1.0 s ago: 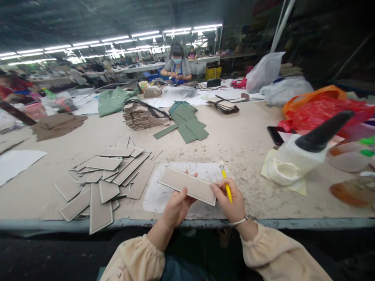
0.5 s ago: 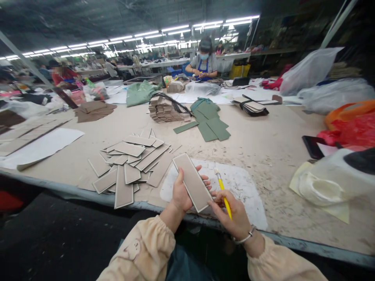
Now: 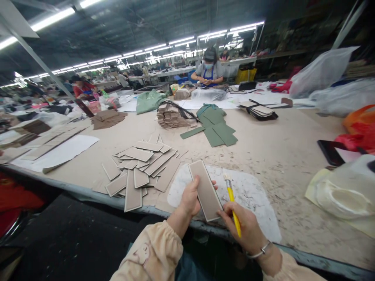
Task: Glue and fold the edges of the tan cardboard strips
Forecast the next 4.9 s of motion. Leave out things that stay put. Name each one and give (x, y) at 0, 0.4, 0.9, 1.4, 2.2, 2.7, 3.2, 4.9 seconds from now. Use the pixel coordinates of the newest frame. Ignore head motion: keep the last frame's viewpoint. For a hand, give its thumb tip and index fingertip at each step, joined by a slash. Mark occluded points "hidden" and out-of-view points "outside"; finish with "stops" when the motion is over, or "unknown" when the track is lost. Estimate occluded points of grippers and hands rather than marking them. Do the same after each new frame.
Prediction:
yellow-handled glue brush: (233, 206) (235, 207) (236, 208) (252, 206) (277, 213) (359, 221) outside (287, 209)
tan strip with pale green border: (205, 190) (207, 195) (208, 198) (145, 148) stops
green strip with pale backing: hidden hidden hidden (226, 135) (222, 135) (224, 136) (258, 206) (248, 207)
left hand: (199, 174)/(210, 179) (196, 172)/(196, 169) (191, 172)/(190, 174) (165, 166)/(168, 164) (222, 146)/(218, 143) (213, 141)/(211, 143) (218, 197)/(212, 201) (214, 209)/(216, 212)
right hand: (222, 214)/(226, 215) (226, 218)/(229, 221) (229, 220)/(230, 223) (244, 213)/(242, 209) (273, 223)/(268, 222) (342, 223)/(333, 208) outside (290, 204)/(280, 204)

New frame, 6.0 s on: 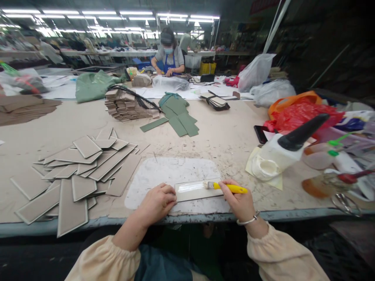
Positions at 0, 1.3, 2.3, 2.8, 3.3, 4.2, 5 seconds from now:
yellow-handled glue brush: (226, 187) (205, 195) (243, 186) (239, 183) (235, 180) (236, 180) (232, 178)
plain tan cardboard strip: (124, 174) (124, 174) (124, 174) (124, 174) (127, 171) (128, 173) (201, 189)
left hand: (175, 201)/(176, 205) (176, 201)/(175, 205) (176, 199)/(175, 205) (167, 193)/(168, 191) (124, 185)/(115, 182) (125, 184)/(118, 185) (177, 197)/(181, 182)
right hand: (222, 185)/(220, 186) (203, 191)/(203, 194) (238, 180)/(237, 183) unknown

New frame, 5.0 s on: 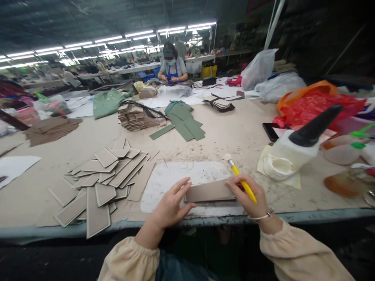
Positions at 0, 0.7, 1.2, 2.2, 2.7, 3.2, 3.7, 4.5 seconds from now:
green strip with pale backing: (211, 201) (210, 196) (209, 196) (209, 196) (208, 196) stops
left hand: (188, 200)/(191, 185) (184, 200)/(188, 202) stops

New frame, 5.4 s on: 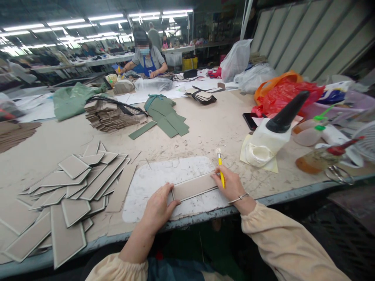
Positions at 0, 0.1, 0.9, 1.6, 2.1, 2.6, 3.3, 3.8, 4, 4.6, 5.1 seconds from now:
yellow-handled glue brush: (221, 169) (221, 168) (221, 169) (222, 169) (223, 169) (224, 169) (226, 168) (226, 168) (235, 168) (227, 168) (226, 168)
right hand: (214, 175)/(215, 174) (214, 175)/(216, 174) (214, 175)/(216, 174) (215, 175)/(216, 174) (214, 174)/(217, 174) (215, 174)/(218, 174) (216, 176)/(220, 176) (216, 175)/(219, 175) (222, 176)/(227, 177) (216, 174)/(221, 172) (215, 173)/(219, 172)

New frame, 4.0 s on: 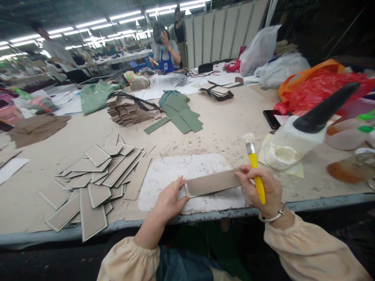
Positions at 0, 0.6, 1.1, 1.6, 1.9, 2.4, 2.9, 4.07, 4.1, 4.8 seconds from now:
yellow-handled glue brush: (255, 169) (244, 167) (242, 167) (241, 166) (241, 166) (240, 166) (240, 166) (239, 167) (239, 167) (236, 168)
left hand: (186, 197)/(183, 177) (186, 196)/(184, 177) (186, 197)/(184, 177) (186, 197)/(182, 174) (186, 197)/(181, 174) (186, 197)/(181, 174) (185, 197)/(184, 176) (186, 197)/(189, 188) stops
right hand: (239, 175)/(245, 178) (232, 173)/(237, 172) (231, 172)/(235, 171) (229, 172)/(233, 171) (230, 172)/(233, 170) (229, 173)/(233, 171) (229, 172)/(233, 171) (229, 172)/(233, 171) (229, 172)/(233, 172) (229, 174)/(230, 174)

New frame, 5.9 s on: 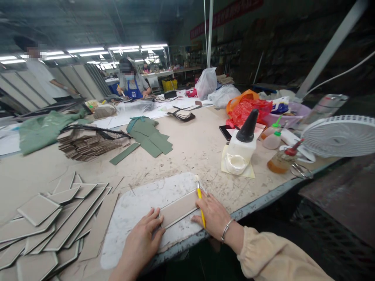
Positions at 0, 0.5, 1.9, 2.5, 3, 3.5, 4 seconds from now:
yellow-handled glue brush: (200, 201) (202, 203) (210, 193) (201, 182) (199, 185) (205, 186) (211, 187)
green strip with pale backing: (180, 208) (182, 208) (184, 207) (54, 230) (53, 239) stops
plain tan cardboard strip: (180, 208) (182, 208) (184, 206) (54, 229) (53, 239) stops
green strip with pale backing: hidden hidden hidden hidden (153, 145) (157, 144) (165, 154)
left hand: (163, 229)/(165, 220) (161, 225)/(163, 211) (164, 223)/(159, 220) outside (140, 180)/(136, 178) (166, 140)/(152, 143) (171, 160)/(173, 148)
right hand: (195, 220)/(197, 209) (199, 218)/(197, 210) (204, 203)/(203, 200) (193, 190)/(193, 188) (193, 193)/(192, 189) unknown

